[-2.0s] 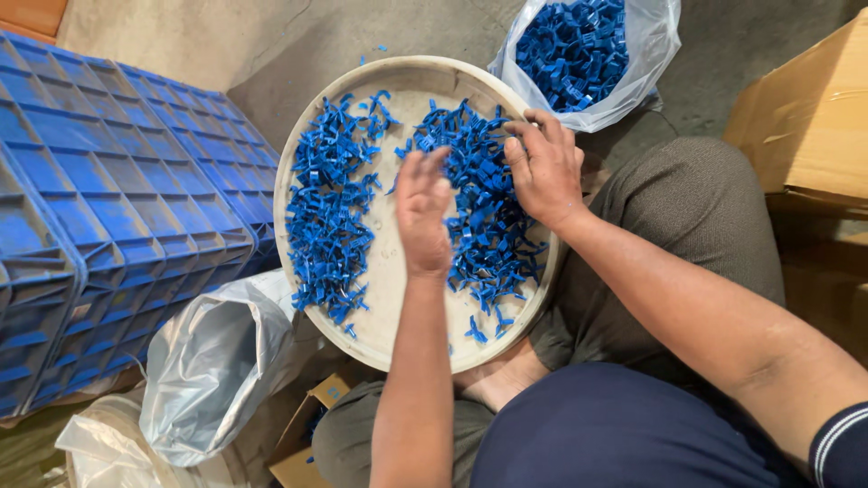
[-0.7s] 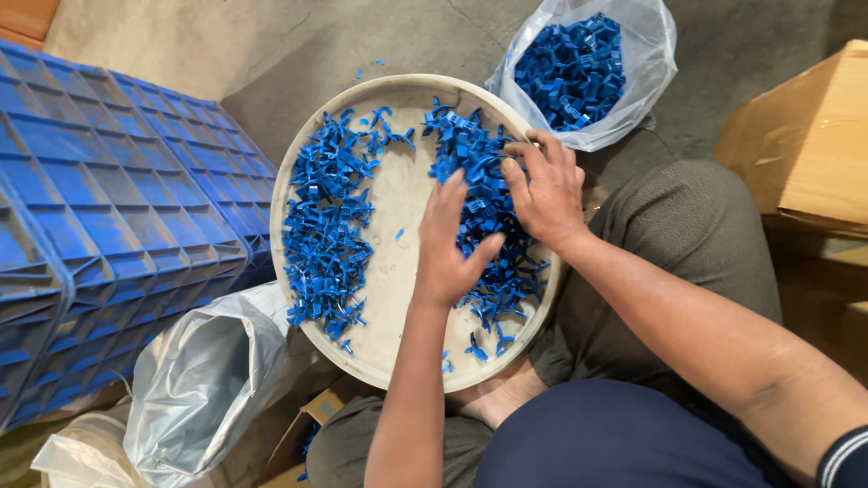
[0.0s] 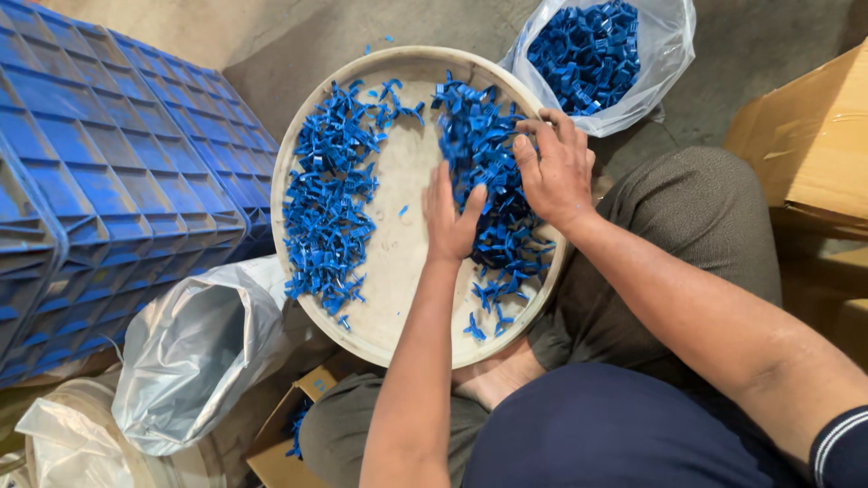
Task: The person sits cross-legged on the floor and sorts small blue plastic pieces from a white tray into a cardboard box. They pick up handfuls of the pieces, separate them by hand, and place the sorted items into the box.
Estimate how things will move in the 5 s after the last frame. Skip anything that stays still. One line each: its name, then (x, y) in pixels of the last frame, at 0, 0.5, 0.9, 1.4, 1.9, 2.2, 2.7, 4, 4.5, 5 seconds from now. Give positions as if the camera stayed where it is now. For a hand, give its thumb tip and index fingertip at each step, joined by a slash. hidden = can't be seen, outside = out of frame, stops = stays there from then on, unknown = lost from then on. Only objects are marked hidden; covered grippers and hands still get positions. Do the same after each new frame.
round white tray: (420, 207) (425, 202) (417, 200) (423, 197) (409, 186) (390, 217) (352, 247) (309, 287) stops
pile of blue plastic pieces: (494, 190) (493, 188) (482, 181) (474, 168) (434, 205) stops
handful of blue plastic pieces: hidden hidden hidden hidden hidden hidden hidden (441, 312) (415, 306) (390, 301)
left hand: (481, 190)/(439, 161) (484, 291)/(423, 231) (499, 316)/(437, 255) (540, 260)/(464, 202) (394, 308)/(377, 284) (255, 313)/(259, 310) (265, 287)/(271, 285) (453, 313)/(463, 314) (388, 289)/(396, 288) (397, 297)/(392, 281)
right hand: (519, 144)/(521, 129) (525, 137)/(527, 122) (515, 139)/(521, 124) (527, 134)/(532, 121) (540, 112)/(540, 98) (452, 206)/(441, 177) (318, 282)/(291, 244) (457, 333)/(414, 291) (450, 331)/(438, 308) (425, 276)/(418, 267)

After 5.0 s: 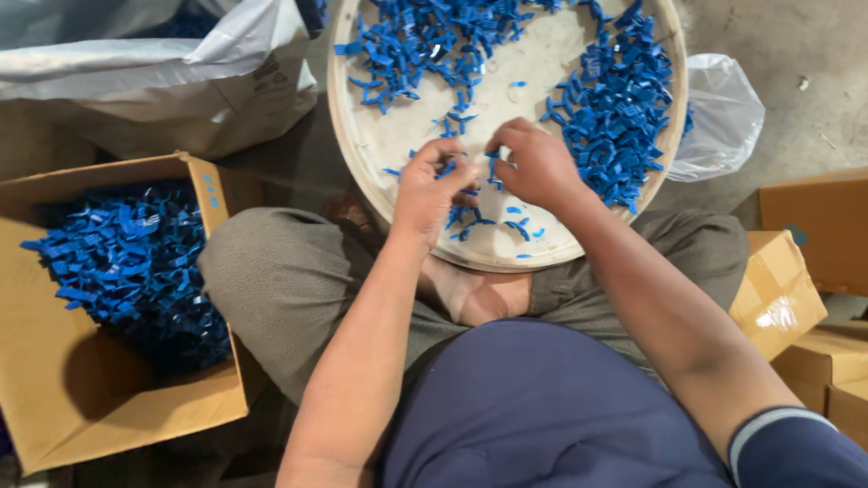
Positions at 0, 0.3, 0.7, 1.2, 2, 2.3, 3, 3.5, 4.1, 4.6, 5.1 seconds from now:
handful of blue plastic pieces: (448, 168) (478, 176) hidden hidden (435, 165) (434, 162) (444, 171) (442, 159) stops
blue three-pronged plastic piece: (494, 160) (507, 162) (523, 167) (508, 181) hidden hidden hidden hidden hidden hidden hidden
left hand: (473, 167)/(464, 149) (507, 177)/(503, 168) (508, 176)/(510, 185) (493, 166)/(495, 176) (424, 132)/(433, 137) (426, 132)/(432, 132) (435, 138)/(430, 133) (411, 125)/(436, 134) (437, 131)/(439, 137) (415, 118)/(435, 135) (434, 126)/(436, 123)
right hand: (496, 165)/(492, 152) (503, 175)/(510, 158) (525, 181)/(516, 170) (527, 172)/(518, 177) (479, 129)/(486, 110) (516, 126)/(532, 120) (475, 166)/(480, 149) (468, 158)/(458, 130) (479, 146)/(486, 130) (500, 181)/(496, 137) (498, 216)/(503, 201)

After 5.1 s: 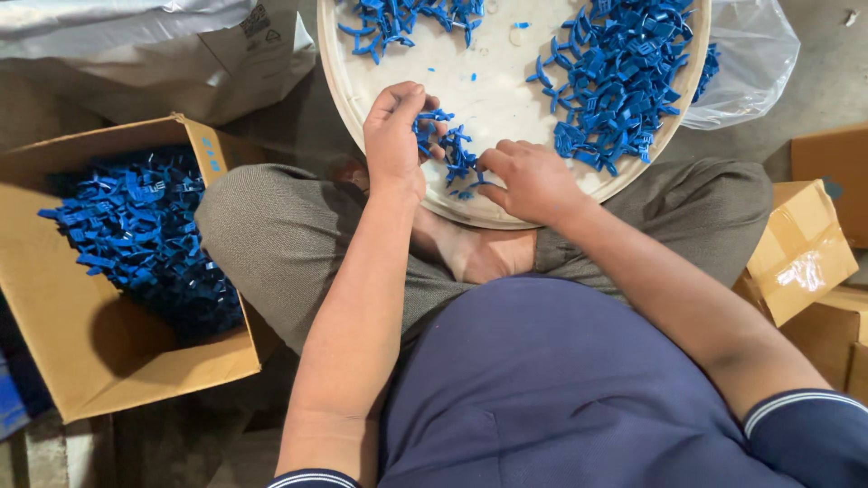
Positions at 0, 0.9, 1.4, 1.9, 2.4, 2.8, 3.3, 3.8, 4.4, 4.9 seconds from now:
handful of blue plastic pieces: (426, 133) (451, 162) (485, 182) (482, 186) (485, 185) (424, 153) (442, 159) (452, 133) (438, 154) (461, 161)
blue three-pronged plastic piece: (479, 178) (496, 161) (505, 162) (502, 164) (545, 160) hidden hidden hidden hidden hidden
left hand: (418, 90)/(419, 87) (457, 117)/(459, 125) (497, 147)/(497, 165) (495, 153)/(497, 168) (490, 149)/(505, 164) (404, 107)/(417, 119) (446, 124)/(450, 127) (471, 129)/(471, 133) (448, 117)/(433, 121) (482, 124)/(477, 145)
right hand: (488, 186)/(493, 170) (505, 170)/(505, 154) (510, 166)/(509, 153) (500, 169)/(504, 157) (548, 124)/(547, 116) (479, 128)/(474, 113) (489, 142)/(488, 135) (475, 145)/(473, 131) (475, 158)/(459, 145) (489, 147)/(497, 138)

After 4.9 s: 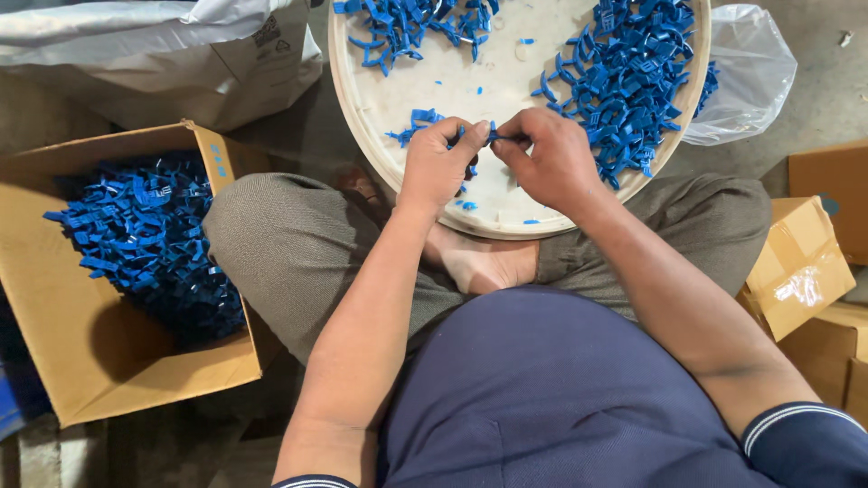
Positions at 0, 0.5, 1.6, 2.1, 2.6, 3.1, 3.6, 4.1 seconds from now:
handful of blue plastic pieces: (469, 163) (434, 140) (418, 135) (414, 139) (452, 153) (427, 128) (430, 137) (420, 123)
left hand: (490, 126)/(485, 147) (427, 93)/(432, 86) (403, 93)/(401, 91) (404, 99)/(394, 99) (452, 94)/(459, 117) (421, 90)/(427, 105) (423, 87)/(420, 93) (410, 71)/(403, 69)
right hand: (497, 150)/(506, 140) (468, 196)/(459, 176) (463, 146)/(464, 140) (440, 160)/(437, 145) (516, 81)/(516, 77) (542, 63)/(560, 64) (463, 112)/(459, 100) (513, 163)/(504, 142)

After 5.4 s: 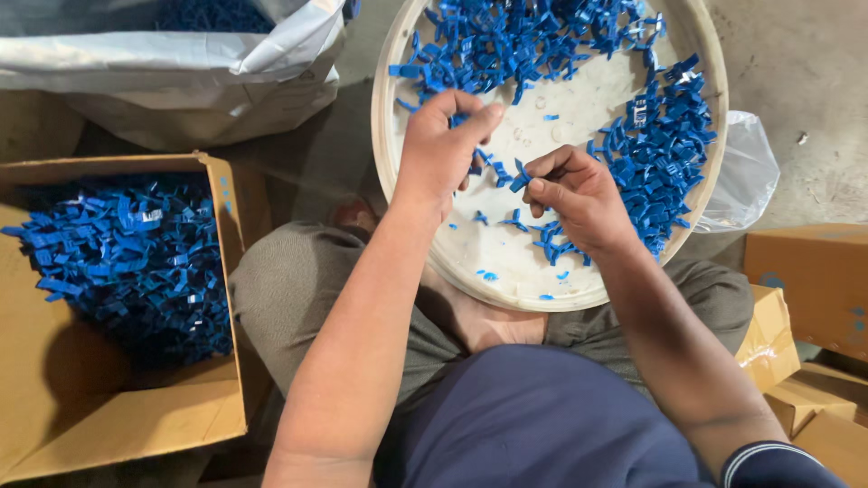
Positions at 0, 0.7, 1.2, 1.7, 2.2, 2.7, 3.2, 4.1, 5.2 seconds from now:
handful of blue plastic pieces: (461, 125) (446, 114) (457, 116) (459, 117) (469, 136) (455, 86) hidden hidden hidden
left hand: (497, 108)/(485, 119) (475, 90)/(470, 101) (473, 73)/(464, 83) (474, 69)/(468, 78) (471, 66)/(476, 85) (425, 4)/(444, 28) outside (441, 130)/(435, 119) (466, 155)/(469, 147)
right hand: (535, 182)/(537, 172) (489, 177)/(492, 166) (485, 231)/(487, 206) (460, 205)/(464, 186) (525, 122)/(534, 104) (472, 222)/(481, 181) (513, 227)/(522, 225) (487, 146)/(500, 125) (496, 156)/(483, 153)

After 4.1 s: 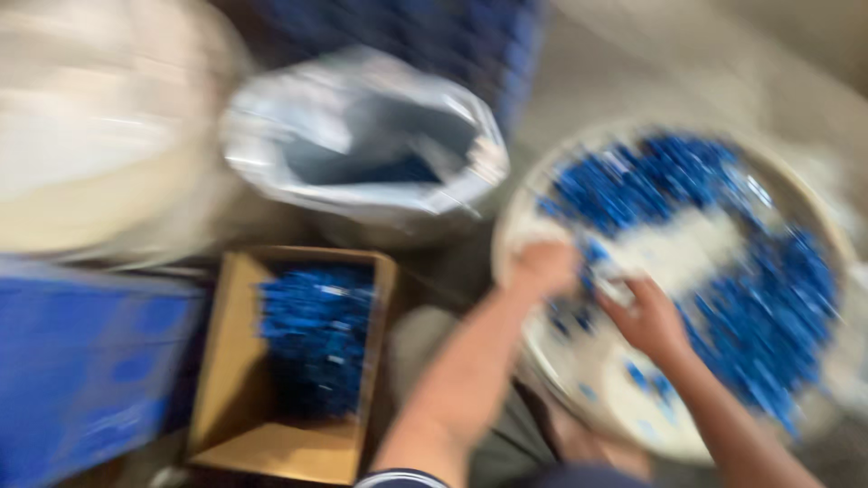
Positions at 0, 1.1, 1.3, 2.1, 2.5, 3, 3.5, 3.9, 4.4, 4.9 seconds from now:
pile of blue plastic pieces: (762, 319) (762, 319) (762, 319) (744, 287) (741, 327) stops
small bunch of blue plastic pieces: hidden (582, 321) (590, 329) (532, 264) (558, 295) (539, 280) (545, 283) (542, 282) stops
left hand: (565, 281)/(561, 274) (584, 303)/(587, 297) (602, 313)/(598, 311) (543, 273)/(539, 256) (574, 280)/(571, 277) (562, 271)/(558, 272) (567, 273)/(563, 273) (564, 272)/(561, 272) (564, 273)/(559, 272) (560, 275)/(552, 272)
right hand: (602, 299)/(615, 285) (612, 309)/(601, 305) (618, 309)/(609, 296) (660, 312)/(658, 293) (609, 344)/(615, 341) (585, 345)/(583, 323) (596, 349)/(599, 331) (564, 367)/(560, 328) (588, 330)/(594, 307) (577, 300)/(576, 288)

